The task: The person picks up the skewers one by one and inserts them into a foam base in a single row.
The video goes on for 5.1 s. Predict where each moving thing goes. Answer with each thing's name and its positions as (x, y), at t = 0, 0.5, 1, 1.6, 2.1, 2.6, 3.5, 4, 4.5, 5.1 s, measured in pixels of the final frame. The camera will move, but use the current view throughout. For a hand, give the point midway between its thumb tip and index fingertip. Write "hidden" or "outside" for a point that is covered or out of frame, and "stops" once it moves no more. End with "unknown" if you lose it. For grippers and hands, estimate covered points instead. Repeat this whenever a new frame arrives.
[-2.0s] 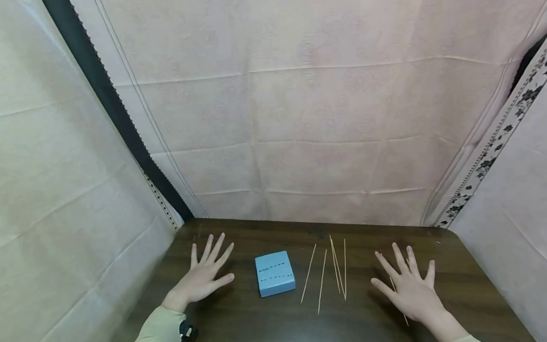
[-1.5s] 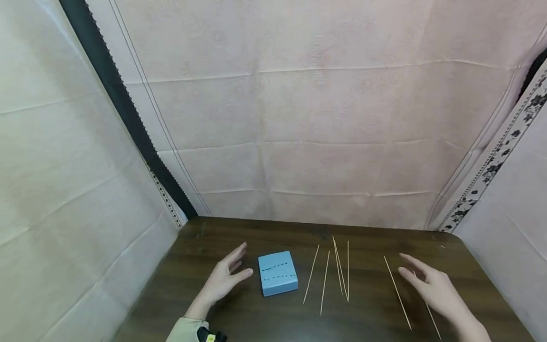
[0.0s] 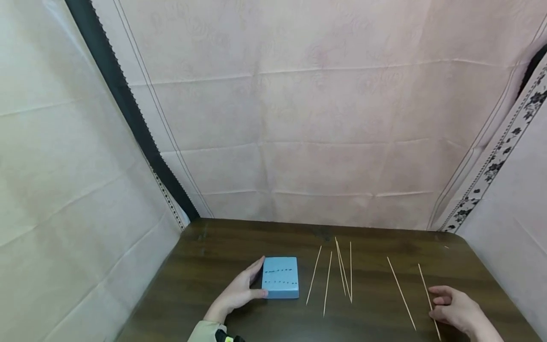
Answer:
thin wooden skewer: (430, 302) (434, 298) (411, 278) (382, 253) (308, 242) (276, 252) (268, 256) (265, 259) (265, 261) (265, 264)

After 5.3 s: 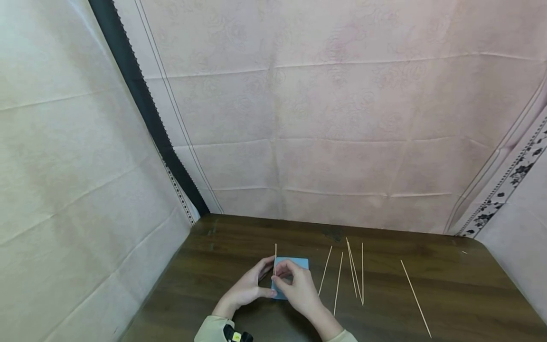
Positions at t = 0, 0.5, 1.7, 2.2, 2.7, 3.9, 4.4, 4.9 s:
right hand: (271, 275) (271, 275) (278, 273) (311, 270) (365, 273) (414, 297) stops

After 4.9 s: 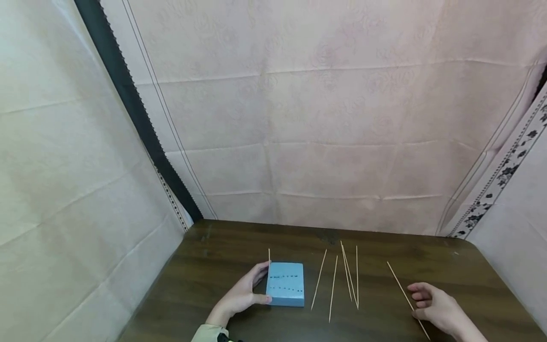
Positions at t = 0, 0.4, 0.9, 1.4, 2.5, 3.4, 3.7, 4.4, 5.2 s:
thin wooden skewer: (409, 300) (414, 299) (410, 292) (407, 288) (390, 270) (318, 260) (300, 256) (288, 256) (284, 261)
right hand: (407, 300) (410, 298) (406, 294) (405, 292) (386, 282) (311, 277) (293, 272) (280, 270) (278, 276)

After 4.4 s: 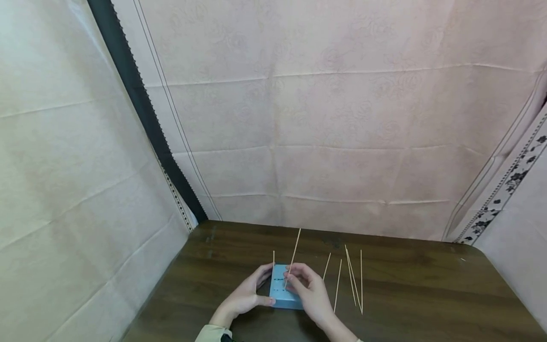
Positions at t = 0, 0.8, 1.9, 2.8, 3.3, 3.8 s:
thin wooden skewer: (292, 258) (288, 263) (284, 268) stops
right hand: (284, 272) (282, 277) (279, 283) stops

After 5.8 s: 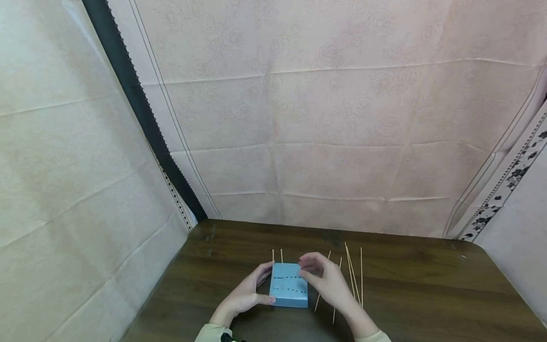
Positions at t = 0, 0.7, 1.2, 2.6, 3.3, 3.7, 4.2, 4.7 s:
thin wooden skewer: (362, 279) (362, 279) (362, 279) (363, 279) (363, 277) (364, 272) (361, 256) (358, 250)
right hand: (298, 267) (339, 259) (360, 267) (361, 274) (362, 272) (360, 268) (357, 254) (355, 246)

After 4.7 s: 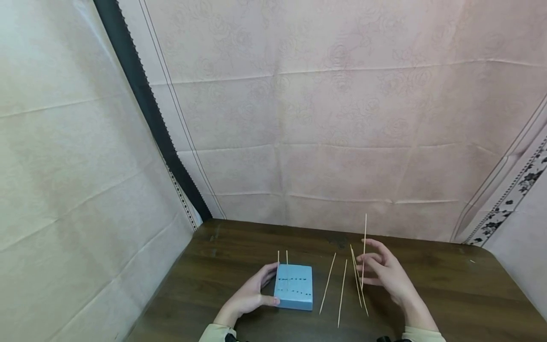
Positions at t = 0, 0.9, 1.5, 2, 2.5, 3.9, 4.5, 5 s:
thin wooden skewer: (364, 253) (325, 254) (305, 258) (302, 261) (301, 260) (296, 266) stops
right hand: (361, 248) (321, 264) (297, 274) (293, 275) (292, 276) (290, 279) (291, 282) (290, 284)

